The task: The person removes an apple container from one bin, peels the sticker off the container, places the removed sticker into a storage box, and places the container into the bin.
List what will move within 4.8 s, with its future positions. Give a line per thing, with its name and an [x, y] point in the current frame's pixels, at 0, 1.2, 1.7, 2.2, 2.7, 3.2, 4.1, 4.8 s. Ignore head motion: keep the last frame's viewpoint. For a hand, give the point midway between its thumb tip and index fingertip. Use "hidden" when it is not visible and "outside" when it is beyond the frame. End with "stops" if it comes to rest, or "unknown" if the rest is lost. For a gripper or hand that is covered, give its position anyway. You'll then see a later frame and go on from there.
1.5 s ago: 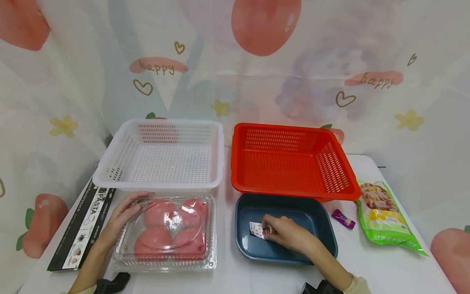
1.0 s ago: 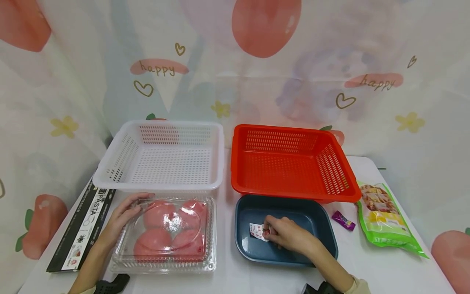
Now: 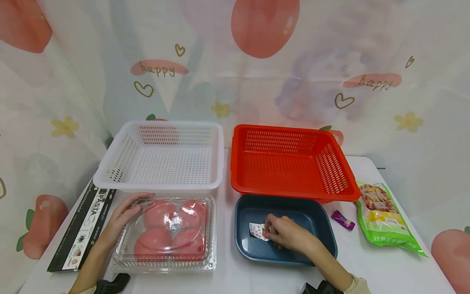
left hand: [153, 199] [153, 199] [154, 199] [153, 199] [148, 196] [142, 210] [141, 211] [139, 215]
right hand: [273, 233] [273, 233] [269, 223] [246, 216] [220, 219] [214, 215] [213, 219] [213, 222]

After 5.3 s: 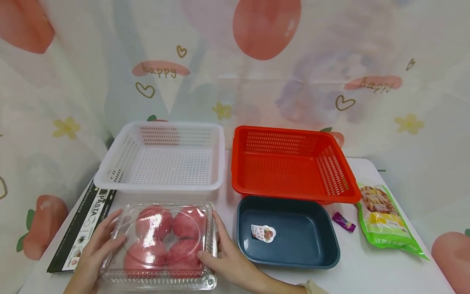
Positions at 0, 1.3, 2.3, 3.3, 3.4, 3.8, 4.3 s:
clear plastic container of red apples: [161, 245] [161, 236] [160, 221] [163, 201] [163, 199] [164, 189] [165, 178]
left hand: [132, 220] [123, 212] [123, 197] [128, 180] [129, 178] [131, 171] [133, 160]
right hand: [214, 226] [218, 214] [217, 199] [217, 182] [218, 180] [216, 171] [216, 162]

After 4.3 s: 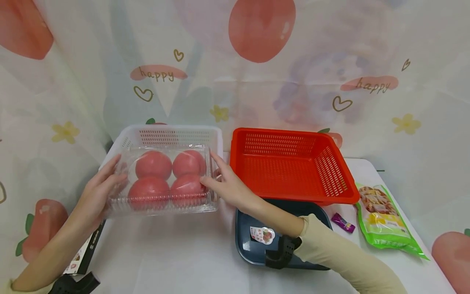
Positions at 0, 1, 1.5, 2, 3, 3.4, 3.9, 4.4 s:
clear plastic container of red apples: [163, 180] [164, 157] [167, 155] [168, 157] stops
left hand: [131, 162] [140, 141] [147, 139] unknown
right hand: [213, 164] [211, 146] [209, 145] [204, 148] [205, 150] [204, 142] [218, 148] unknown

